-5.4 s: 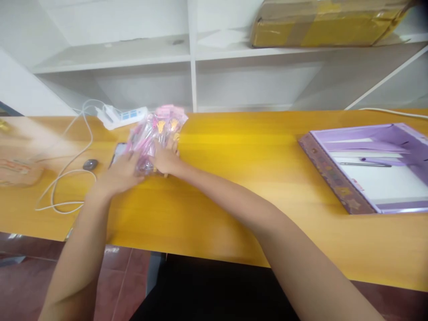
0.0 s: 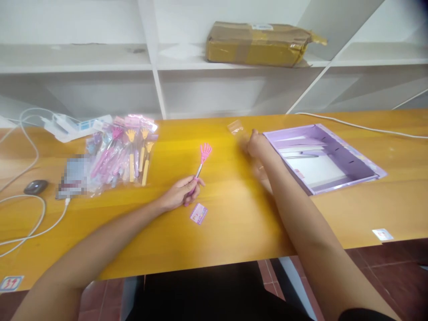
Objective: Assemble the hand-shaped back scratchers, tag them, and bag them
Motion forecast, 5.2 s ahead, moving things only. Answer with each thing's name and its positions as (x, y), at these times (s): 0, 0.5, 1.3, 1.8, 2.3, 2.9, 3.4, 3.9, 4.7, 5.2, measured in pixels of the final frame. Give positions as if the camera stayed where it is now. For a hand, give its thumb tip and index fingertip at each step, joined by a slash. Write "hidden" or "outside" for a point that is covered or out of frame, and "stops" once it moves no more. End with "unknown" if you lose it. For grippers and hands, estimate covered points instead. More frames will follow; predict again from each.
purple cardboard tray: (321, 159) (321, 159) (321, 159) (321, 159) (321, 159) (321, 159) (321, 159) (321, 159) (292, 147) (288, 143)
pink back scratcher with metal shaft: (202, 163) (203, 164) (202, 168) (250, 128) (227, 141) (212, 150) (212, 150) (212, 150) (192, 149) (193, 149)
pink handle grip: (191, 191) (191, 192) (180, 176) (159, 162) hidden hidden hidden hidden (165, 149) (165, 149)
clear plastic bag: (246, 147) (254, 147) (258, 144) (258, 144) (258, 144) (258, 144) (235, 140) (232, 138) stops
left hand: (199, 179)/(202, 187) (199, 179)/(201, 188) (181, 174)/(178, 181) (162, 163)/(158, 170) (176, 155)/(181, 146) (177, 159)/(180, 153) unknown
right hand: (247, 144)/(250, 137) (255, 135)/(264, 129) (181, 167)/(196, 177) (232, 118)/(247, 137) (224, 140)/(227, 141) (264, 149)/(263, 139) (217, 153)/(233, 143) (220, 150)/(235, 136) (252, 147)/(250, 140) (246, 141)/(245, 137)

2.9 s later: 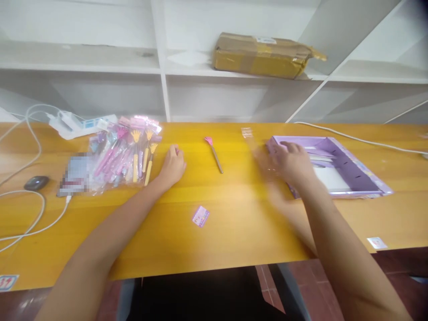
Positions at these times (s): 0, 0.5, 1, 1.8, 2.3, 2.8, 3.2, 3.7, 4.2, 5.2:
purple cardboard tray: (331, 167) (331, 167) (331, 167) (292, 154) (288, 150) (293, 148) stops
pink back scratcher with metal shaft: (215, 154) (215, 154) (215, 154) (195, 152) (196, 152) (208, 149) stops
yellow back scratcher with metal shaft: (136, 148) (136, 148) (136, 148) (136, 148) (136, 148) (136, 148) (145, 153) (161, 160) (184, 174) (180, 169)
yellow handle grip: (135, 169) (135, 169) (135, 169) (135, 169) (135, 169) (135, 169) (135, 169) (139, 187) (162, 197) (156, 191)
clear plastic bag: (257, 152) (239, 145) (237, 143) stops
clear plastic bag: hidden hidden hidden hidden hidden hidden hidden (157, 168) (179, 180) (175, 176)
pink paper tag: hidden hidden hidden hidden hidden hidden hidden (181, 137) (207, 153) (200, 209)
right hand: (264, 155)/(264, 146) (219, 157)/(234, 148) (222, 154)/(236, 141) (253, 153)/(251, 145) (247, 146)/(246, 142) (217, 151)/(212, 148) (212, 158)/(208, 157) (206, 150)/(209, 143) (211, 147)/(210, 144) (198, 178)/(195, 174)

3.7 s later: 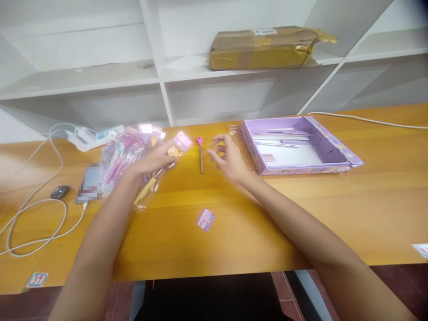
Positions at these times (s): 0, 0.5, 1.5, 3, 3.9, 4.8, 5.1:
yellow back scratcher with metal shaft: (164, 165) (187, 178) (182, 173) (208, 165) (219, 158) (252, 120) (219, 149)
yellow handle grip: (144, 192) (167, 201) (161, 195) (177, 182) hidden hidden hidden
clear plastic bag: (159, 174) (182, 184) (176, 180) (239, 141) (235, 138) stops
pink paper tag: (182, 142) (208, 156) (204, 214) stops
left hand: (178, 159)/(183, 145) (203, 176)/(211, 159) (198, 173)/(195, 171) (196, 179)/(194, 186) (195, 170)/(194, 171) unknown
right hand: (207, 152)/(211, 145) (213, 149)/(212, 146) (200, 182)/(198, 177) (241, 138)/(240, 130) (188, 156)/(201, 170) (231, 131)/(243, 137) (219, 151)/(221, 151)

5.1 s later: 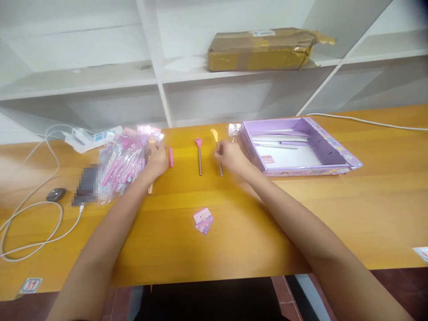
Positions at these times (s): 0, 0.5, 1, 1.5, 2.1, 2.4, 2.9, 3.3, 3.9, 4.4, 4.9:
pink handle grip: (171, 158) (177, 157) (182, 154) stops
yellow back scratcher with metal shaft: (218, 151) (210, 157) (210, 157) (210, 168) stops
purple back scratcher with metal shaft: hidden hidden hidden (193, 174) (187, 182) (184, 181) (186, 183) (185, 182) (177, 171) (203, 164) (205, 170)
purple handle grip: hidden hidden (143, 176) (171, 200) (172, 215) (168, 213) (166, 214) (163, 212) (166, 202) (185, 192) (174, 192)
clear plastic bag: hidden hidden hidden (185, 182) (181, 189) (178, 188) (180, 188) (178, 187) (174, 174) (216, 140) (259, 87)
pink paper tag: hidden hidden hidden (211, 164) (201, 150) (201, 148) (202, 151) (203, 151) (201, 216) stops
left hand: (167, 161)/(167, 148) (169, 155)/(171, 149) (150, 147)/(140, 135) (196, 181)/(206, 162) (199, 178)/(197, 140) (195, 177)/(208, 154) (196, 181)/(212, 160) (194, 180)/(210, 160) (190, 165)/(193, 159) (201, 189)/(202, 192) (203, 188)/(201, 185)
right hand: (218, 152)/(220, 152) (210, 156)/(209, 157) (212, 151)/(210, 151) (201, 152)/(200, 147) (204, 147)/(208, 144) (214, 142)/(213, 141) (211, 145)/(207, 142) (206, 147)/(209, 150) (201, 204)/(205, 200) (231, 117)/(229, 136) (245, 108)/(250, 111)

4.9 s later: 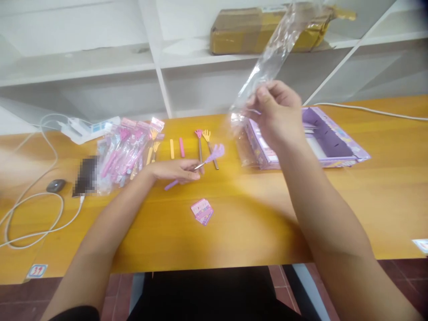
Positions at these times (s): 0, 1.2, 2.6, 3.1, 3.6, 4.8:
purple back scratcher with metal shaft: (205, 161) (225, 131) (236, 136) (243, 133) (275, 104) (223, 150)
purple handle grip: (174, 184) (197, 149) (192, 154) (183, 158) hidden (177, 151)
clear plastic bag: (265, 70) (234, 121) stops
left hand: (202, 179)/(201, 177) (202, 154)/(198, 156) (199, 155)/(177, 166) (187, 158)/(166, 169) unknown
right hand: (249, 93)/(254, 97) (202, 136)/(220, 149) (200, 139)/(229, 149) (211, 133)/(243, 140) (248, 112)/(259, 120) (217, 138)/(222, 145)

